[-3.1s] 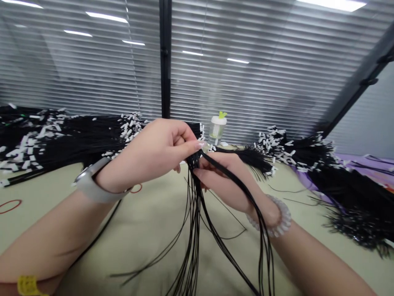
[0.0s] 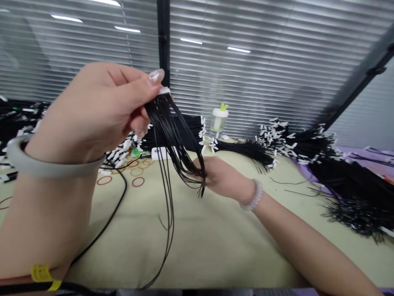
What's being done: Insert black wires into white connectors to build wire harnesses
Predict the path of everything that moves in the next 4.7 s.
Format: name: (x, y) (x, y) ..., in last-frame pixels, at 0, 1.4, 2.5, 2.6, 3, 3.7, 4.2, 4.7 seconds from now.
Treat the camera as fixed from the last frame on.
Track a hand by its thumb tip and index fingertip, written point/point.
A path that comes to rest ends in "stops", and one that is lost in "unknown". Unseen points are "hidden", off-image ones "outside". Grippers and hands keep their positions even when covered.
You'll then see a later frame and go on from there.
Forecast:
black wire harness with white connectors: (177, 144) (191, 172) (229, 207) (226, 209) (218, 220) (216, 212) (214, 216) (213, 226)
left hand: (164, 85)/(151, 115) (174, 106)/(166, 120) (192, 190)/(197, 188) (191, 187)/(196, 188) (196, 182)/(193, 194) (192, 175)/(190, 185) (193, 181)/(193, 196) (196, 190)/(193, 204)
right hand: (190, 174)/(194, 182) (234, 235)/(240, 243) (242, 138)/(243, 149) (217, 158)/(226, 168) (197, 183)/(204, 191) (218, 185)/(233, 184) (202, 199)/(207, 217) (204, 207)/(202, 218)

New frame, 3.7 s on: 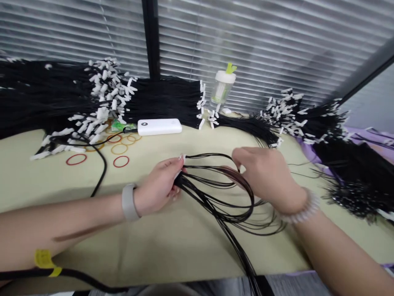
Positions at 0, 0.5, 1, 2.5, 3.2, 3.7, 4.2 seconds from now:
black wire harness with white connectors: (217, 201) (214, 209) (213, 222) (213, 216) (214, 221) (214, 226) (216, 221)
left hand: (187, 156)/(184, 169) (189, 165)/(187, 182) (192, 177)/(188, 193) (195, 170)/(192, 191) (200, 175)/(193, 196) (201, 180)/(193, 202) (199, 177)/(193, 195)
right hand: (220, 169)/(238, 167) (199, 188)/(205, 208) (202, 197)/(199, 209) (214, 180)/(212, 184) (215, 186)/(221, 195) (215, 186)/(215, 195) (213, 184)/(220, 182)

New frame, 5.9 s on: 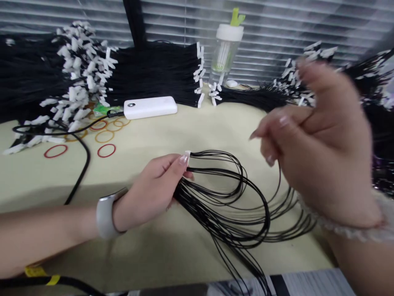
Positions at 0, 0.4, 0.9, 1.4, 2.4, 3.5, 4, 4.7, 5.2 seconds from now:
black wire harness with white connectors: (219, 214) (216, 217) (214, 218) (217, 226) (214, 220) (215, 228) (216, 212) (213, 210) (208, 212)
left hand: (188, 159)/(187, 179) (191, 158)/(188, 182) (190, 161)/(188, 184) (194, 167)/(189, 191) (186, 156)/(187, 175) (186, 166)/(188, 181) (184, 156)/(185, 174) (182, 157)/(184, 176) (184, 155)/(183, 180)
right hand: (273, 122)/(276, 86) (218, 168)/(218, 175) (216, 171)/(216, 178) (206, 172)/(206, 174) (201, 192)/(209, 208) (198, 194)/(190, 206) (241, 148)/(239, 150) (236, 147)/(235, 148) (218, 167)/(215, 167)

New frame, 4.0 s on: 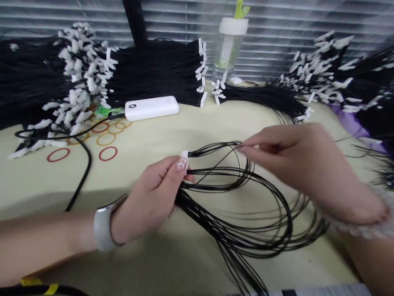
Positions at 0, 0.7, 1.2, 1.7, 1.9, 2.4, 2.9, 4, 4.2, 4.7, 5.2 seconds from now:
black wire harness with white connectors: (220, 222) (217, 221) (212, 222) (215, 228) (215, 230) (214, 232) (214, 233) (214, 238) (213, 239) stops
left hand: (186, 161)/(187, 179) (183, 162)/(186, 181) (186, 160)/(185, 186) (190, 169)/(189, 194) (191, 169)/(189, 195) (192, 166)/(188, 195) (194, 167)/(189, 196) (194, 168)/(189, 196) (196, 169)/(190, 196) (199, 171)/(190, 199) (196, 168)/(191, 196)
right hand: (247, 152)/(245, 153) (241, 151)/(240, 152) (222, 172)/(219, 172) (219, 177)/(212, 178) (222, 177)/(213, 178) (220, 191)/(217, 186) (218, 182)/(225, 190) (216, 192)/(217, 194) (214, 193)/(214, 192) (213, 195)/(214, 194) (214, 193)/(207, 189)

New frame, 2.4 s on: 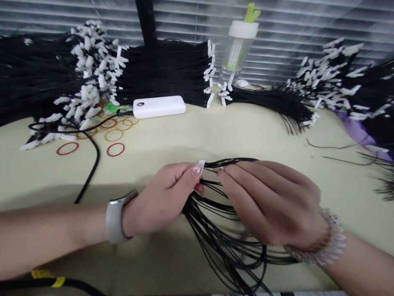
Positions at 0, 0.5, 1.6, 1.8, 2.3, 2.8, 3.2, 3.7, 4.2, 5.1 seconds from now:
left hand: (202, 165)/(196, 193) (204, 166)/(198, 194) (204, 167)/(197, 195) (206, 168)/(198, 194) (209, 170)/(198, 197) (206, 167)/(199, 195) (204, 166)/(199, 194) (205, 166)/(198, 192) (207, 173)/(199, 194) (197, 155)/(198, 176)
right hand: (230, 190)/(226, 186) (226, 182)/(233, 190) (226, 191)/(225, 194) (224, 193)/(222, 192) (222, 195)/(223, 193) (223, 193)/(217, 188) (225, 185)/(215, 171) (225, 182)/(220, 174) (226, 179)/(223, 183) (228, 213)/(251, 219)

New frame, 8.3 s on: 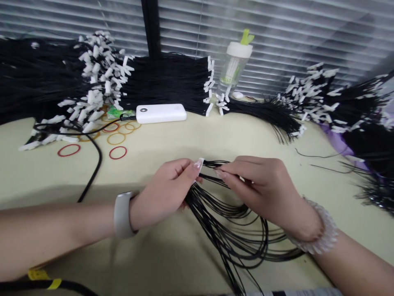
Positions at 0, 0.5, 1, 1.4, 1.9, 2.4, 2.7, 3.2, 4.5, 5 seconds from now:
black wire harness with white connectors: (224, 220) (224, 221) (226, 226) (225, 227) (225, 228) (223, 228) (225, 228) (228, 222) (226, 233) (227, 244)
left hand: (202, 163)/(199, 184) (203, 165)/(200, 187) (206, 171)/(200, 191) (206, 169)/(199, 191) (207, 175)/(198, 193) (208, 174)/(200, 192) (208, 173)/(201, 192) (201, 163)/(198, 180) (202, 166)/(195, 185) (199, 174)/(193, 191)
right hand: (225, 178)/(221, 181) (227, 180)/(228, 189) (226, 179)/(229, 192) (224, 181)/(218, 187) (221, 188)/(214, 190) (224, 186)/(220, 189) (221, 183)/(215, 184) (240, 174)/(269, 174) (210, 204)/(207, 207) (218, 215)/(221, 230)

